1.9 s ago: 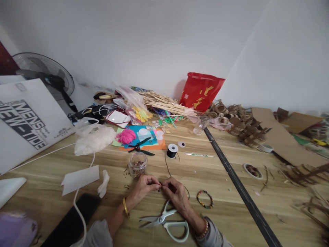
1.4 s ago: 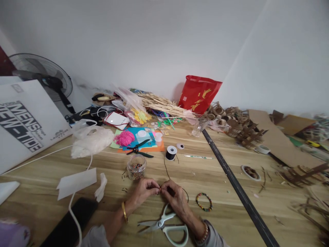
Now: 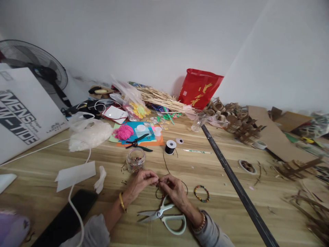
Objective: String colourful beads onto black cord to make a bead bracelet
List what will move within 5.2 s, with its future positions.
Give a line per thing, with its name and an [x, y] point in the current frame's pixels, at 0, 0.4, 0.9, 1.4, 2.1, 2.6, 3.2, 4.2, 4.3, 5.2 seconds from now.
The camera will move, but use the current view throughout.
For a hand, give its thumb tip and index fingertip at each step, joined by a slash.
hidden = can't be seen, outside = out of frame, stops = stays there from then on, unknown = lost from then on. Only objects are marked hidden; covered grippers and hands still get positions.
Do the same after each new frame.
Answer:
left hand: [159, 180]/[159, 182] [159, 177]/[158, 181] [159, 176]/[157, 180] [160, 183]/[158, 180] [159, 182]/[159, 183] [159, 181]/[158, 183] [160, 184]/[166, 175] [157, 183]/[164, 181] [156, 180]/[162, 179] [159, 180]/[161, 183]
right hand: [160, 183]/[160, 183] [163, 178]/[163, 182] [180, 166]/[180, 170] [164, 180]/[163, 184] [160, 182]/[159, 185] [161, 180]/[160, 184] [170, 172]/[168, 176] [168, 174]/[167, 178] [167, 175]/[166, 179] [165, 177]/[164, 181]

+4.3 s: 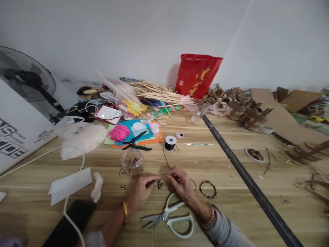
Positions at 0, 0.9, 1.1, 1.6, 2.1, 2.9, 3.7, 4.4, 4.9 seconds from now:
right hand: [168, 175]/[168, 180] [166, 178]/[166, 182] [167, 178]/[166, 182] [166, 179]/[166, 184] [166, 184]/[164, 187] stops

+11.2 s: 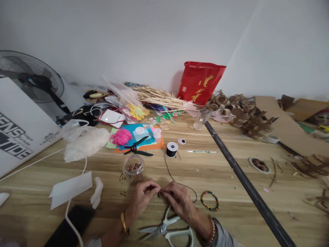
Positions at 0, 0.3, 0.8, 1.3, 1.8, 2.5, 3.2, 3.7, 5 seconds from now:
left hand: [161, 188]/[160, 193] [160, 187]/[160, 192] [161, 190]/[163, 193] [160, 192]/[163, 193] [159, 186]/[161, 189] [160, 186]/[160, 185] [160, 188]/[161, 187] stops
right hand: [165, 194]/[163, 195] [165, 192]/[163, 194] [169, 187]/[166, 191] [168, 188]/[165, 192] [170, 185]/[169, 189] [171, 187]/[169, 190] [168, 189]/[166, 193] [168, 190]/[165, 194] [167, 194]/[164, 197]

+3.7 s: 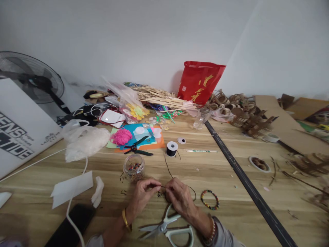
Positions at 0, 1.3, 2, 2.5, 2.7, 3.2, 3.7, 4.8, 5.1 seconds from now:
small bead: [161, 185] [161, 186] [162, 187] [163, 190] [163, 191] [163, 192] [161, 191] [158, 186] hidden
left hand: [160, 187]/[161, 187] [160, 188]/[162, 188] [161, 189]/[162, 189] [162, 194]/[163, 192] [162, 194]/[160, 193] [163, 193]/[162, 196] [162, 191]/[160, 195] [159, 187]/[159, 191] [160, 192]/[161, 196]
right hand: [168, 189]/[165, 193] [167, 193]/[164, 196] [167, 193]/[164, 196] [166, 193]/[164, 196] [166, 194]/[164, 197] [166, 196]/[165, 198] [169, 197]/[169, 195] [174, 183]/[172, 187] [171, 185]/[170, 187]

